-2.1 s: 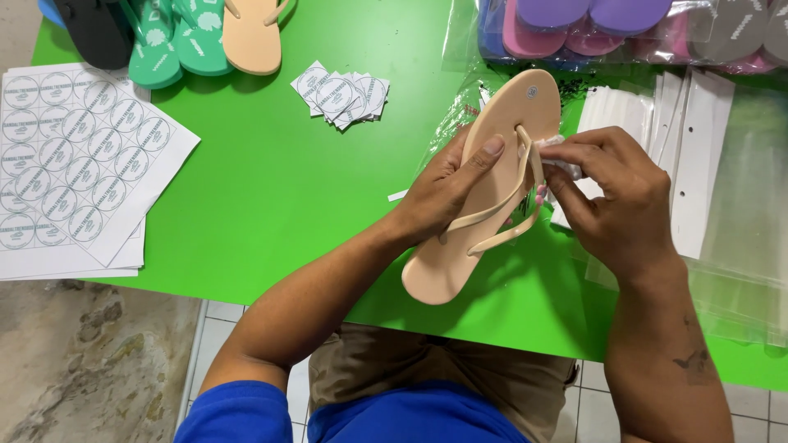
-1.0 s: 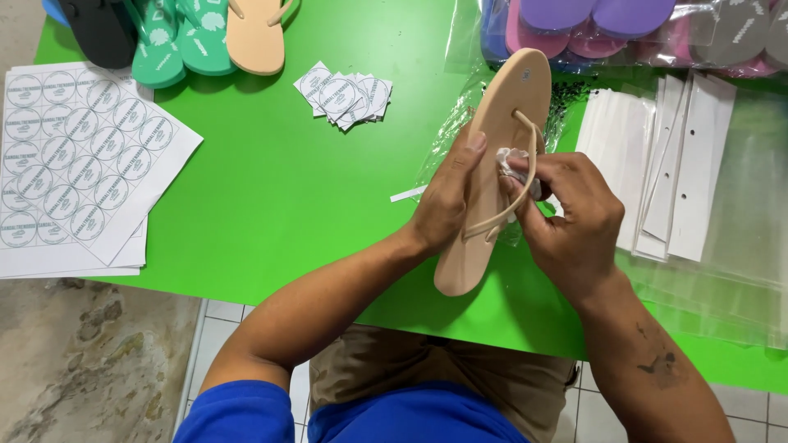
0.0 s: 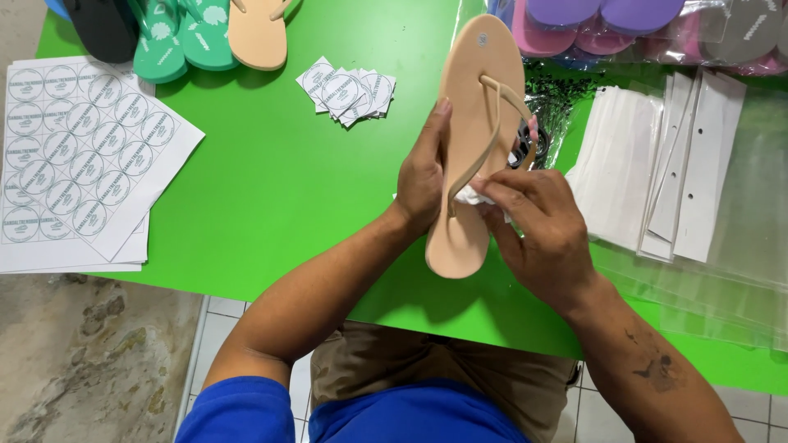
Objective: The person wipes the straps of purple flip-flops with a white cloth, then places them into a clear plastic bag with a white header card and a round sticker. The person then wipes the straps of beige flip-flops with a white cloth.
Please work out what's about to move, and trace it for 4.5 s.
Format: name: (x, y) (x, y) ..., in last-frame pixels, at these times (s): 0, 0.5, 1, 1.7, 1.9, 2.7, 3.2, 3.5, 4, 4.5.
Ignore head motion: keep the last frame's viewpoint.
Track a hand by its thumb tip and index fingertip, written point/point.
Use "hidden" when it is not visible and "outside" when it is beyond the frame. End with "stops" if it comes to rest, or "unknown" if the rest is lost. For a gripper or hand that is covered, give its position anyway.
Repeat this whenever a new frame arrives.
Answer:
beige flip-flop with pink flower: (475, 148) (490, 147) (450, 121) (471, 130) (456, 123) (481, 211) (479, 166) (467, 147) (427, 113) (441, 126)
crumpled white cloth: (477, 197) (490, 179) (462, 224) (480, 212) (459, 253) (600, 125) (566, 141) (520, 161) (479, 195) (494, 184)
left hand: (455, 119)/(488, 95) (467, 119)/(497, 98) (407, 88)/(439, 67) (444, 89)/(464, 74) (427, 82)/(446, 63) (508, 178)/(529, 171) (480, 128)/(498, 113) (465, 112)/(476, 93) (403, 77)/(405, 57) (429, 85)/(432, 62)
right hand: (482, 200)/(477, 179) (493, 192)/(498, 176) (465, 233)/(462, 217) (479, 220)/(481, 205) (458, 260)/(452, 248) (602, 131)/(610, 129) (565, 144)/(578, 128) (517, 173)/(527, 166) (481, 210)/(486, 203) (495, 190)/(500, 179)

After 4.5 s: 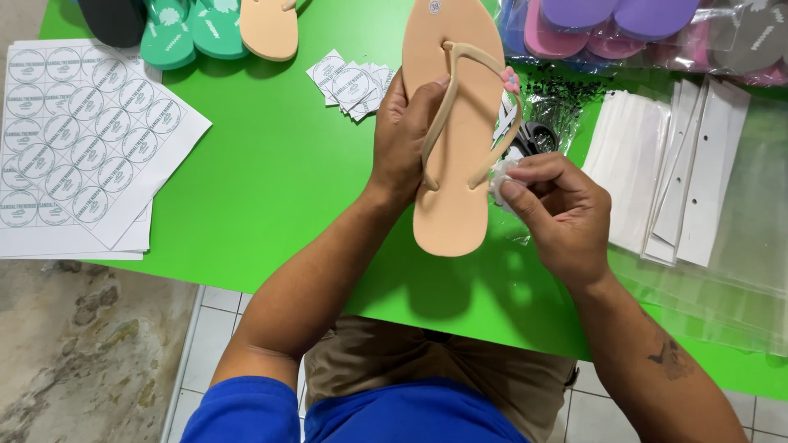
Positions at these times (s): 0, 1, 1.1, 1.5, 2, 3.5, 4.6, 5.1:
beige flip-flop with pink flower: (453, 123) (445, 93) (470, 110) (485, 231) (464, 233) (453, 140) (495, 121) (487, 215)
crumpled white cloth: (504, 182) (579, 159) (617, 140) (595, 148) (581, 146) (508, 190) (645, 140) (617, 151)
left hand: (443, 81)/(446, 59) (307, 78)/(350, 34) (308, 51)/(369, 64) (508, 137)/(520, 175) (514, 176)/(507, 190) (429, 66)/(435, 76) (331, 24)/(392, 28) (515, 169)/(508, 214)
right hand: (505, 188)/(510, 178) (567, 160)/(590, 151) (606, 142)/(632, 129) (588, 162)/(595, 146) (574, 153)/(571, 137) (515, 193)/(520, 184) (614, 136)/(641, 134) (592, 153)/(606, 146)

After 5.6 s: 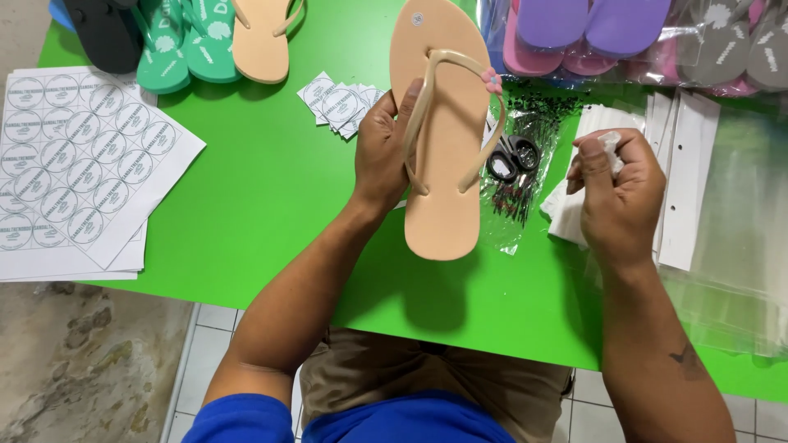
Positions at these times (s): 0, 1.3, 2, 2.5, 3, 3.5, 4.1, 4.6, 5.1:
beige flip-flop with pink flower: (443, 129) (503, 221) stops
beige flip-flop with green flower: (261, 27) (252, 29) outside (614, 108) (506, 165) (477, 158) (480, 178) (483, 208) (492, 203)
crumpled white cloth: (608, 150) (571, 173) (583, 174) (562, 190) (541, 205) (521, 219) (581, 192) (592, 159) (544, 189)
left hand: (417, 87)/(438, 90) (254, 75)/(251, 51) (368, 72)/(330, 92) (493, 169)/(487, 155) (460, 143)/(484, 130) (476, 138)/(471, 132) (503, 165)/(499, 155) (497, 189)/(505, 182) (508, 186)/(510, 183)
right hand: (587, 138)/(581, 147) (550, 154)/(559, 160) (561, 155)/(559, 155) (568, 166)/(559, 145) (481, 226)/(476, 243) (489, 230)/(494, 212) (557, 175)/(538, 180) (593, 153)/(599, 138) (556, 155)/(544, 200)

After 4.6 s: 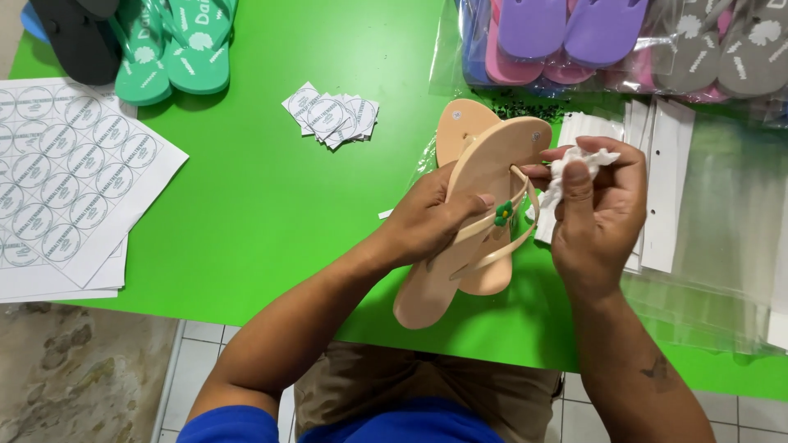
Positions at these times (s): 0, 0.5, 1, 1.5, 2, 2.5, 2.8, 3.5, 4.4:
beige flip-flop with green flower: (470, 221) (477, 218) (471, 213) (464, 201) (454, 183) (436, 164) (408, 141) (467, 133) (466, 165)
crumpled white cloth: (576, 169) (531, 198) (535, 210) (523, 193) (512, 197) (503, 163) (474, 145) (550, 82) (510, 85)
left hand: (485, 198)/(492, 191) (495, 196)/(497, 192) (489, 184)/(490, 185) (485, 182)/(485, 176) (467, 163)/(464, 159) (433, 138)/(429, 131) (395, 117)/(389, 110) (429, 82)/(471, 75) (442, 121)/(468, 118)
right hand: (577, 163)/(583, 148) (542, 164)/(532, 208) (536, 169)/(506, 205) (500, 196)/(491, 210) (496, 192)/(487, 217) (488, 160)/(483, 192) (450, 145)/(468, 171) (556, 84)/(530, 95) (519, 96)/(513, 73)

